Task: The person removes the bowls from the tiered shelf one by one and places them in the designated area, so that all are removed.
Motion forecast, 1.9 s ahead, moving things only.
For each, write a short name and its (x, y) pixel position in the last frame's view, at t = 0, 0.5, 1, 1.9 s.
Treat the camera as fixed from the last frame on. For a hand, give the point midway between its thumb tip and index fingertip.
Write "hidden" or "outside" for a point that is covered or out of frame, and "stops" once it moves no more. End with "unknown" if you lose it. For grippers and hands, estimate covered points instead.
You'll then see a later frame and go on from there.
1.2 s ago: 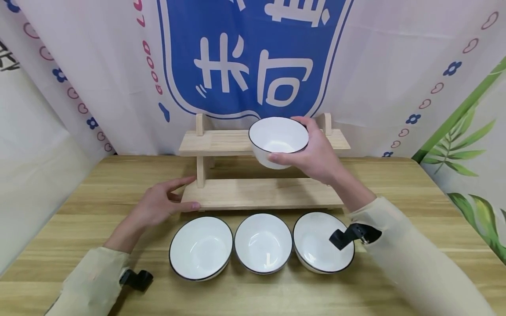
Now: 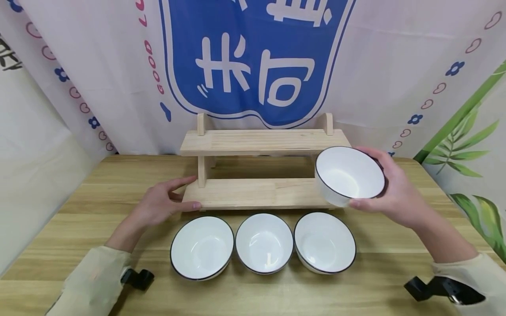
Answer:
white bowl with dark rim: (349, 176) (379, 202) (390, 227) (385, 240)
right hand: (344, 176) (375, 203) (387, 227) (382, 239)

